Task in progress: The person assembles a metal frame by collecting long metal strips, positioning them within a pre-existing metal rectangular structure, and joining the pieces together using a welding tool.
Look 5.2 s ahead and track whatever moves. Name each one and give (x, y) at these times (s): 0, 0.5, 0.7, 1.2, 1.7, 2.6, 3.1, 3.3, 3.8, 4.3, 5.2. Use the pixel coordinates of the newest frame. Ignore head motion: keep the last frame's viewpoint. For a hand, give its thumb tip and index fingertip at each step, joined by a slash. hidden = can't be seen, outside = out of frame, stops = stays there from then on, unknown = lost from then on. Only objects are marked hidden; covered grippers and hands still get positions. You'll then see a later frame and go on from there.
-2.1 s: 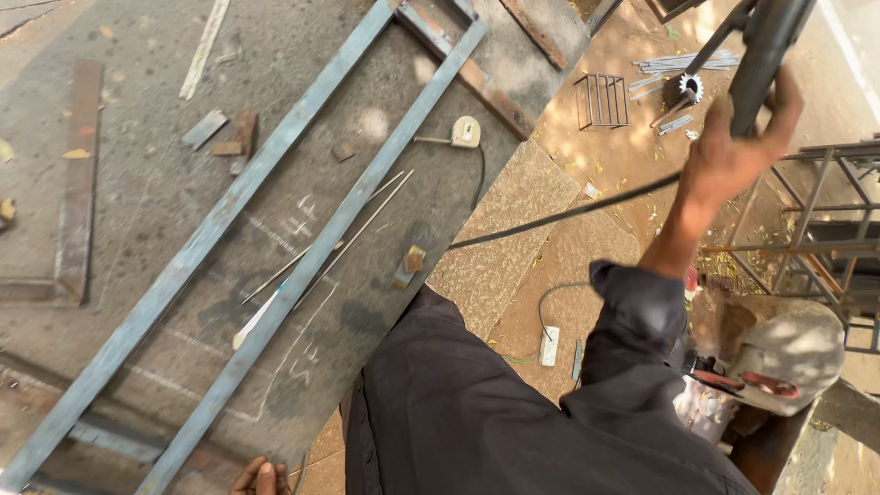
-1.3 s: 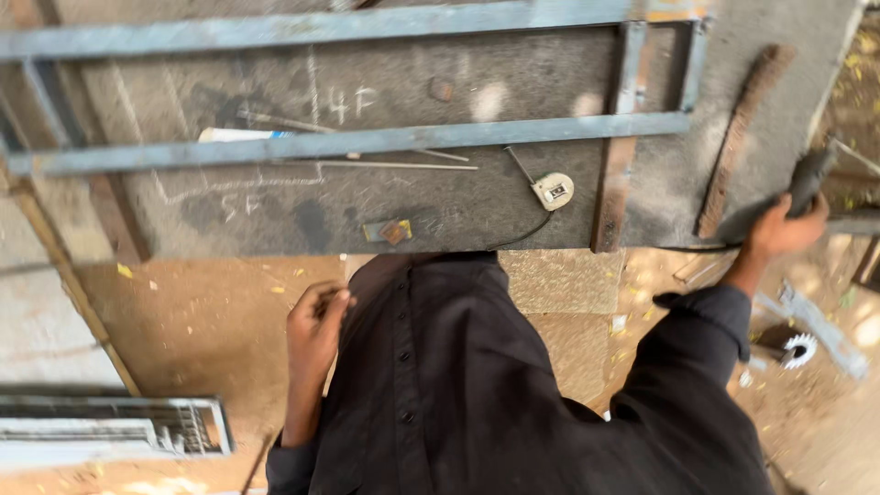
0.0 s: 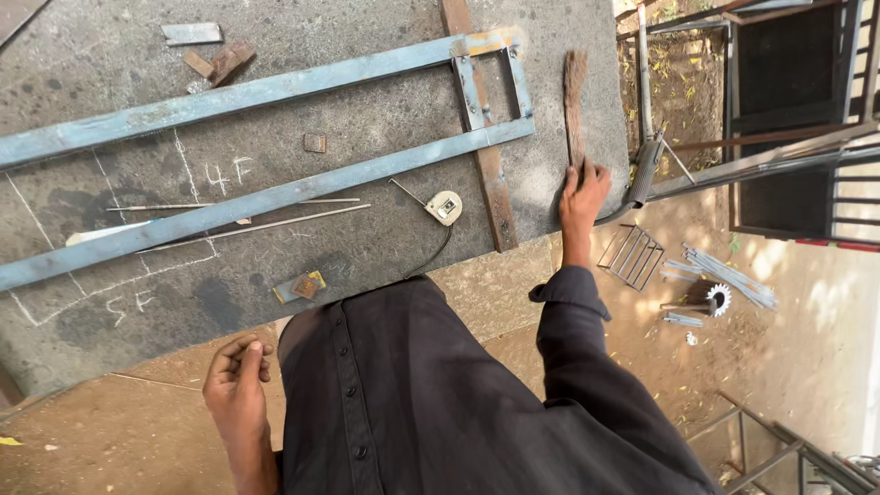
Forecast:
rusty curved metal bar: (573, 121) (583, 97) (576, 117) (576, 117) (576, 117) (576, 117) hidden hidden hidden hidden hidden
left hand: (255, 345)/(254, 337) (258, 320)/(258, 314) (293, 331)/(291, 322) (270, 310)/(271, 301) (402, 385)/(405, 375) (501, 384)/(491, 370) (609, 383)/(599, 373) (661, 395)/(649, 385) (722, 449)/(711, 437) (803, 460)/(789, 457) outside
right hand: (571, 169)/(587, 160) (582, 138)/(598, 115) (559, 165)/(568, 151) (541, 339)/(551, 335) (380, 480)/(371, 486) outside/(490, 485) outside/(563, 494) outside outside outside outside

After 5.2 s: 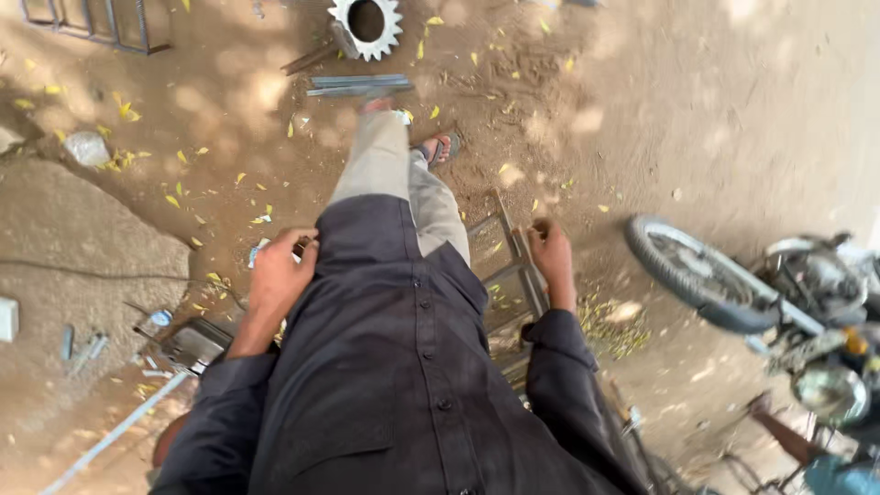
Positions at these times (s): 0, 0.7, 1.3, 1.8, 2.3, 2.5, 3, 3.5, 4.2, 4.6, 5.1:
bundle of long metal strips: (448, 33) (448, 33) (448, 33) outside outside outside outside outside outside stops
left hand: (314, 243)/(312, 229) outside (438, 10)/(433, 8) (443, 30)/(434, 24) (450, 36)/(441, 31) (450, 36)/(442, 32) (449, 44)/(441, 47) (451, 39)/(441, 40) (446, 41)/(437, 41) (446, 47)/(436, 47) (442, 48)/(434, 45)
right hand: (528, 231)/(534, 224) outside outside outside outside outside outside outside stops

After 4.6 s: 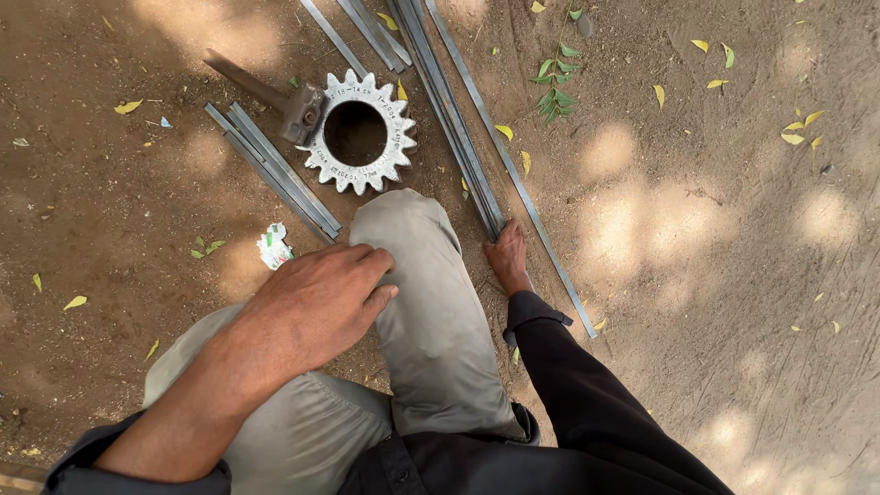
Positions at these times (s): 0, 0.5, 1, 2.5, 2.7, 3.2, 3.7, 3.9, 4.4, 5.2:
bundle of long metal strips: (451, 117) (449, 119) (448, 127) (523, 139) (649, 157) hidden outside hidden hidden hidden
bundle of shorter flat metal strips: hidden hidden hidden (506, 115) (587, 83) hidden (788, 143) outside outside hidden
left hand: (390, 295)/(381, 272) (383, 289)/(380, 267) (369, 285)/(364, 265) (557, 86)/(536, 86) outside unknown
right hand: (486, 242)/(506, 225) (488, 246)/(506, 224) (487, 250)/(503, 226) (515, 301)/(542, 279) (530, 277)/(559, 269) (524, 207)/(550, 207) (605, 178)/(620, 121) (643, 210)/(613, 127) (656, 215)/(608, 131) (657, 160)/(629, 140)

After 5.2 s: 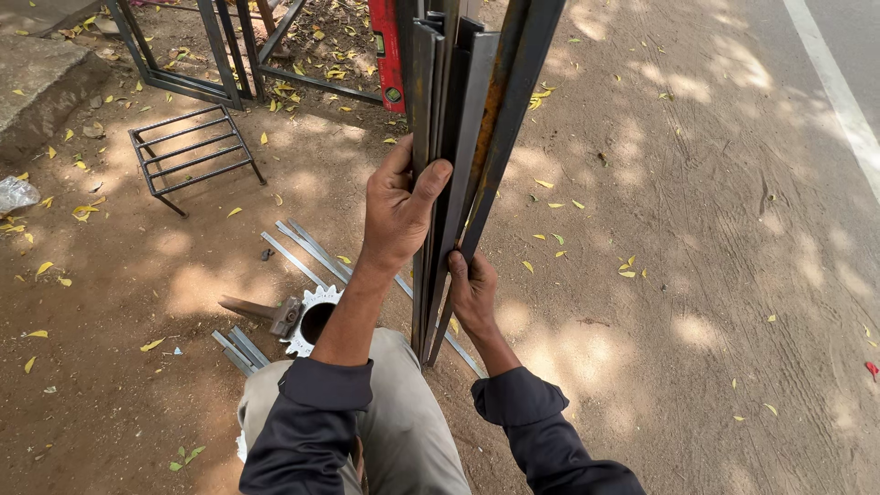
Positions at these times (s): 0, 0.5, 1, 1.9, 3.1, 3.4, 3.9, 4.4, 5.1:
bundle of long metal strips: (495, 138) (501, 133) (513, 130) (517, 122) (562, 134) (513, 115) (520, 129) (546, 128) (531, 131)
bundle of shorter flat metal strips: (437, 179) (436, 182) (429, 178) (416, 177) (402, 179) (416, 186) (406, 184) (417, 183) (420, 188)
left hand: (443, 171)/(446, 144) (439, 172)/(426, 132) (423, 165)/(431, 145) (424, 169)/(432, 136) (439, 176)/(428, 141) (440, 184)/(441, 143) (437, 186)/(429, 131) (436, 181)/(431, 150) (430, 181)/(433, 148)
right hand: (454, 256)/(445, 254) (447, 257)/(447, 248) (448, 257)/(450, 251) (436, 258)/(446, 252) (456, 253)/(462, 233) (438, 227)/(434, 217) (444, 231)/(446, 224) (444, 247)/(464, 229) (430, 246)/(450, 232)

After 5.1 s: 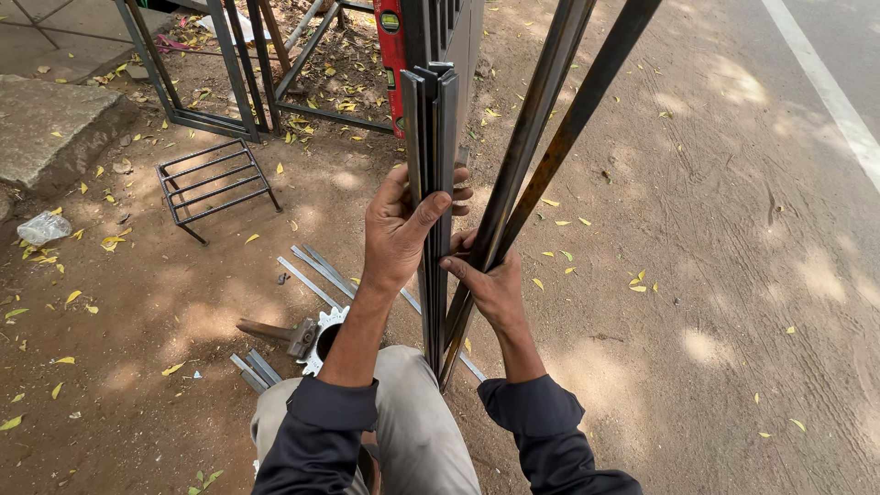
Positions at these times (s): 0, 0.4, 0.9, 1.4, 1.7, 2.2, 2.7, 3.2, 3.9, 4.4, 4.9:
bundle of long metal strips: (533, 151) (534, 151) (531, 152) (531, 153) (529, 157) (516, 160) (511, 159) (512, 160) (513, 157) (501, 158) (507, 165)
left hand: (442, 199)/(444, 170) (446, 202)/(437, 178) (446, 199)/(442, 183) (447, 200)/(444, 186) (448, 198)/(441, 178) (452, 199)/(440, 177) (447, 194)/(429, 171) (442, 199)/(428, 187) (461, 203)/(439, 177) (451, 201)/(439, 191) (447, 206)/(452, 199)
right hand: (443, 262)/(461, 248) (444, 263)/(464, 249) (444, 260)/(463, 250) (447, 258)/(464, 249) (451, 256)/(464, 243) (453, 252)/(457, 243) (453, 249)/(455, 239) (458, 248)/(457, 243) (458, 248)/(457, 245) (452, 248)/(449, 234) (447, 252)/(450, 243)

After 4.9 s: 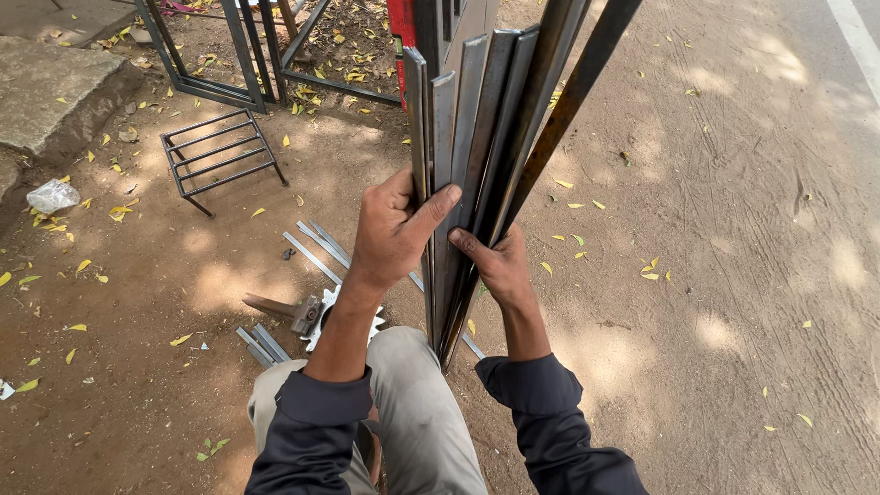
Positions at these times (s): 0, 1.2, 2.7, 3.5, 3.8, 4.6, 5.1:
bundle of long metal strips: (520, 144) (629, 291) (505, 116) (479, 113) (485, 123) (475, 132) (473, 138)
bundle of shorter flat metal strips: (436, 199) (320, 218) (303, 205) (293, 201) (284, 195) (278, 193) (275, 189)
left hand: (452, 188)/(458, 181) (313, 199)/(333, 212) (328, 206)/(337, 212) (328, 204)/(333, 208) (313, 193)/(320, 201) (310, 190)/(318, 200) (301, 184)/(314, 196)
right hand: (452, 236)/(455, 227) (600, 273)/(608, 292) (489, 68)/(498, 91) (458, 68)/(469, 65) (464, 74)/(476, 80) (493, 59)/(489, 81) (488, 67)/(485, 85)

